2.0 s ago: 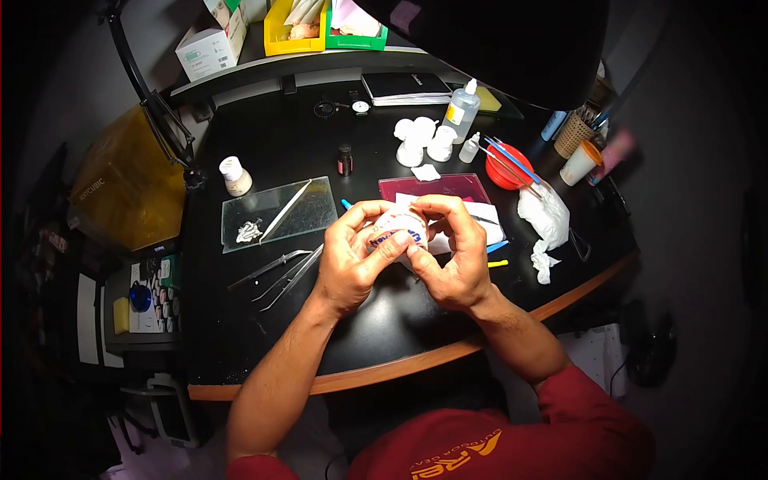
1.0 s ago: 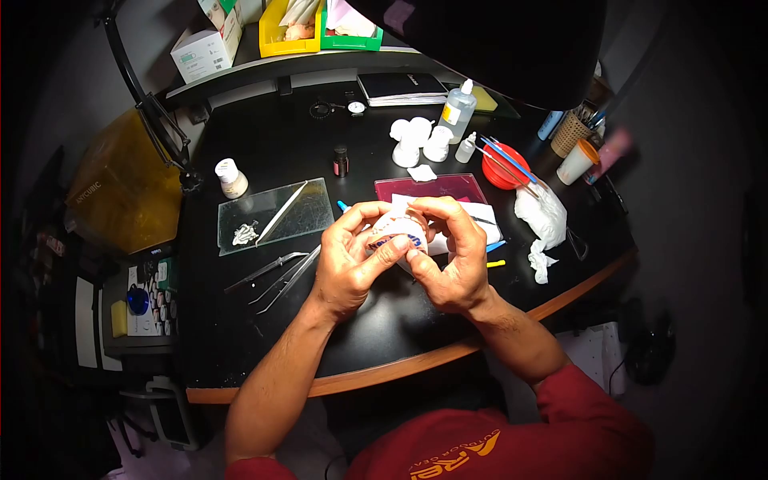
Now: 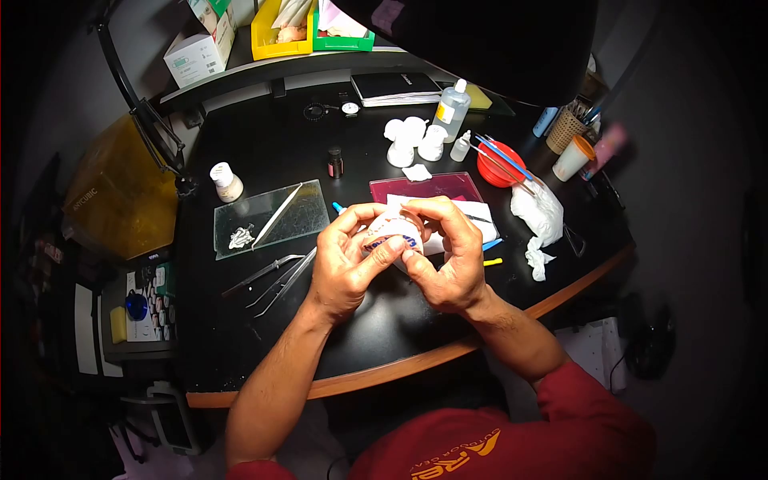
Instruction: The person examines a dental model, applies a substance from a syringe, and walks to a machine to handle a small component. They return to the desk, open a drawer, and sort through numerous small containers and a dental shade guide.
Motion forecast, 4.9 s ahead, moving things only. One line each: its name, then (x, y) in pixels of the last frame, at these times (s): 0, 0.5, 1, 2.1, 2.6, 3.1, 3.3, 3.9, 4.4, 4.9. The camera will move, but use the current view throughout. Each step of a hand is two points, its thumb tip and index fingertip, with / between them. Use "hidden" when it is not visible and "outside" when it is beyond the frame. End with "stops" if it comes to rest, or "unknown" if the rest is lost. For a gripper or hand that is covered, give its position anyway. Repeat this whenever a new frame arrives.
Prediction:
pink dental cast with blue writing on its base: (392, 236) (392, 236) (392, 237) (394, 237) (394, 232) (392, 220) (392, 220) (399, 221) (399, 222) (398, 311)
white dental model: (391, 220) (391, 220) (391, 221) (389, 221) (389, 218) (374, 220) (374, 219) (378, 218) (378, 218) (339, 208)
left hand: (401, 242)/(393, 214) (401, 242)/(393, 214) (401, 243)/(394, 214) (400, 243)/(393, 214) (396, 237)/(388, 212) (386, 234)/(369, 212) (388, 234)/(368, 215) (372, 225)/(368, 215) (372, 229)/(361, 208) (313, 208)/(325, 188)
right hand: (406, 251)/(405, 209) (407, 252)/(408, 195) (405, 252)/(408, 200) (406, 253)/(403, 211) (404, 247)/(410, 203) (404, 229)/(407, 202) (404, 228)/(409, 197) (387, 251)/(412, 186) (389, 252)/(412, 184) (384, 328)/(394, 295)

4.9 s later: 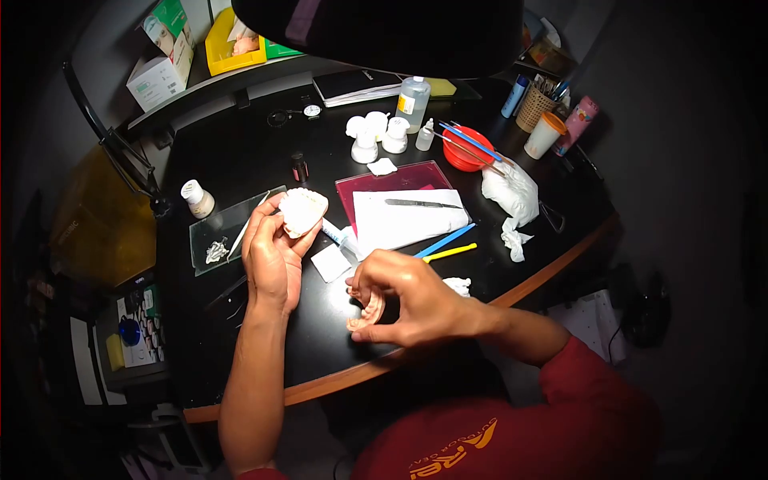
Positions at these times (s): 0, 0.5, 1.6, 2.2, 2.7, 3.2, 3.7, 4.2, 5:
white dental model: (302, 211) (322, 225) (353, 242) (361, 246) (369, 259) (367, 265) (361, 261) (348, 288) hidden
tiny dental crown: hidden hidden hidden hidden (359, 237) (359, 240) (361, 237) (397, 184) hidden
left hand: (277, 215)/(288, 193) (294, 221)/(311, 200) (328, 232)/(352, 220) (333, 234)/(359, 222) (352, 246)/(359, 230) (362, 252)/(363, 239) (365, 254)/(363, 240) (373, 295)/(354, 272) (345, 168)/(328, 138)
right hand: (357, 325)/(364, 292) (415, 310)/(425, 291) unknown

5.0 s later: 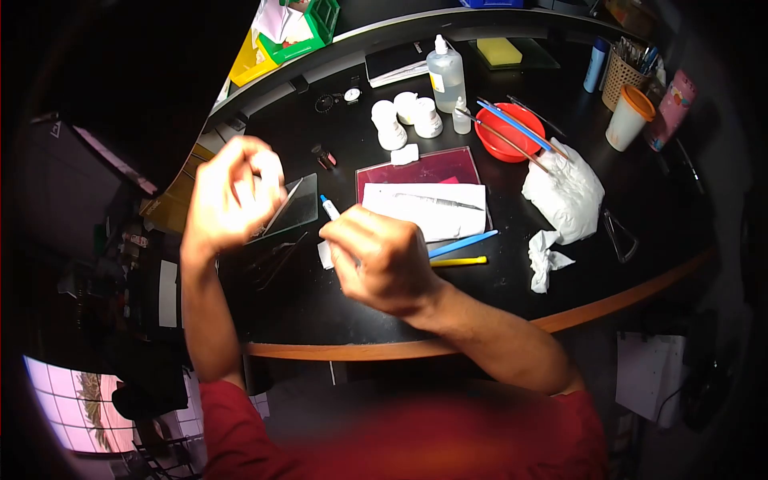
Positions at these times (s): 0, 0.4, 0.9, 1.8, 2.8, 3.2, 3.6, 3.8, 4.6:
left hand: (284, 187)/(273, 160) outside outside (298, 9)/outside outside (273, 69)/(263, 76) (243, 346)/(244, 346) (242, 378)/(244, 377) (232, 376)/(242, 380)
right hand: (340, 241)/(334, 236) (329, 266)/(333, 270) (322, 268)/(330, 271) (322, 273)/(321, 270) (333, 262)/(333, 261) (339, 266)/(329, 256) (351, 261)/(338, 248) (344, 284)/(332, 276) (355, 332)/(338, 318)

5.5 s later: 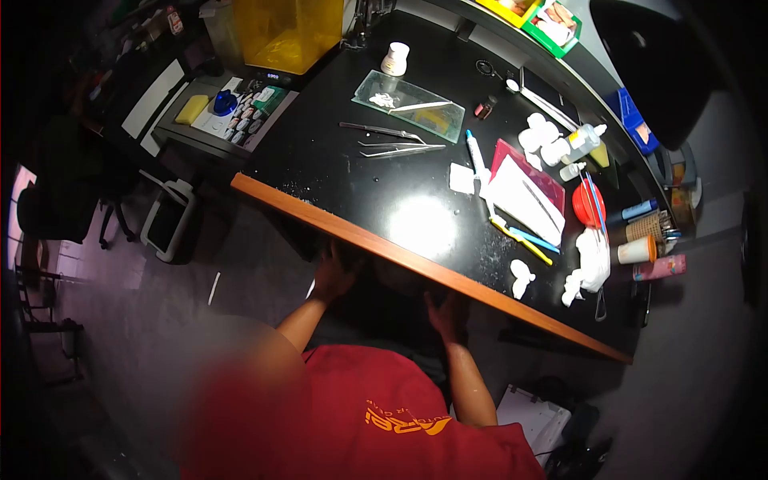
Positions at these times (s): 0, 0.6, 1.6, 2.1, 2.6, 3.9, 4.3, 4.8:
left hand: (363, 266)/(330, 236) (376, 298)/(376, 287) (337, 282)/(321, 279) (299, 272)/(295, 273) (94, 362)/(108, 373) unknown
right hand: (427, 293)/(450, 284) (432, 337)/(424, 323) (571, 292)/(573, 286) (417, 265)/(423, 262) (75, 345)/(76, 342) unknown

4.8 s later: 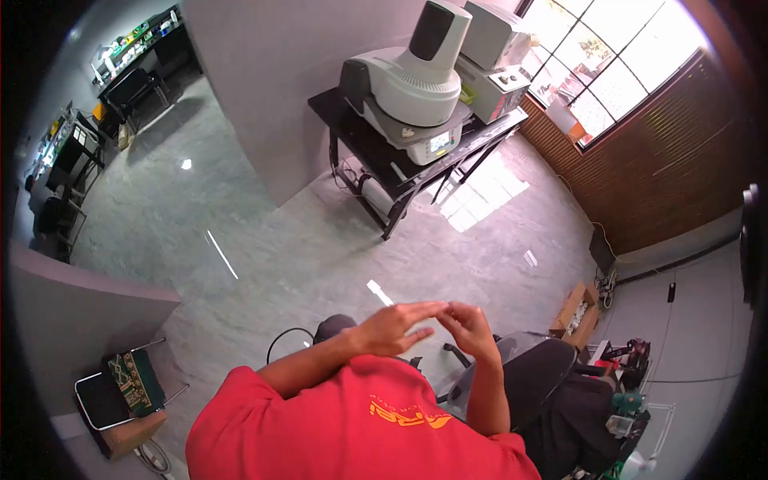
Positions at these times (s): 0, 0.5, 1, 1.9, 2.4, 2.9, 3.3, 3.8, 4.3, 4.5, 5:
left hand: (431, 331)/(445, 304) (488, 191)/(480, 192) (518, 145)/(511, 144) (500, 109)/(498, 110) (487, 106)/(486, 106) (470, 98)/(468, 98) (463, 99)/(459, 98) (458, 98)/(455, 97) (455, 99)/(452, 98) (455, 99)/(451, 97) (500, 83)/(499, 84)
right hand: (437, 315)/(438, 319) (492, 194)/(496, 202) (519, 129)/(521, 131) (530, 126)/(529, 128) (523, 123)/(522, 125) (526, 114)/(525, 117) (529, 115)/(528, 117) (531, 115)/(529, 118) (533, 118)/(531, 120) (534, 117)/(531, 119) (534, 100)/(531, 100)

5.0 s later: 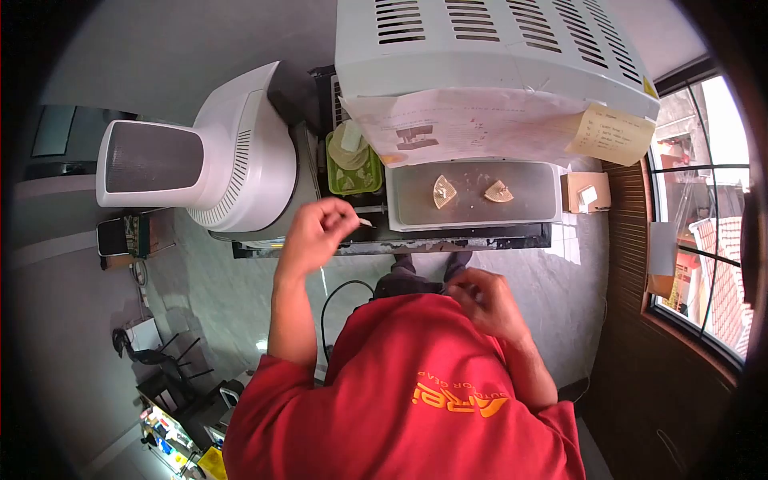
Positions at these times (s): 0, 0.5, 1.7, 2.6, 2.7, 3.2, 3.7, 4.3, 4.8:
small thin firing pin: (365, 222) (394, 255) (401, 258) (431, 291) (433, 291) (433, 295) (434, 292) (433, 293) (423, 286)
left hand: (356, 221)/(351, 221) (393, 253)/(391, 253) (382, 244)/(383, 239) (358, 179)/(347, 173) (355, 180)/(347, 172) (347, 176)/(345, 172) (333, 182)/(331, 176) (346, 182)/(339, 172) (349, 182)/(343, 183)
right hand: (455, 290)/(453, 284) (413, 260)/(412, 259) (407, 261)/(406, 262) (436, 295)/(437, 294) (440, 296)/(440, 293) (439, 298)/(441, 295) (441, 297)/(441, 295) (440, 298)/(441, 295) (430, 287)/(432, 287)

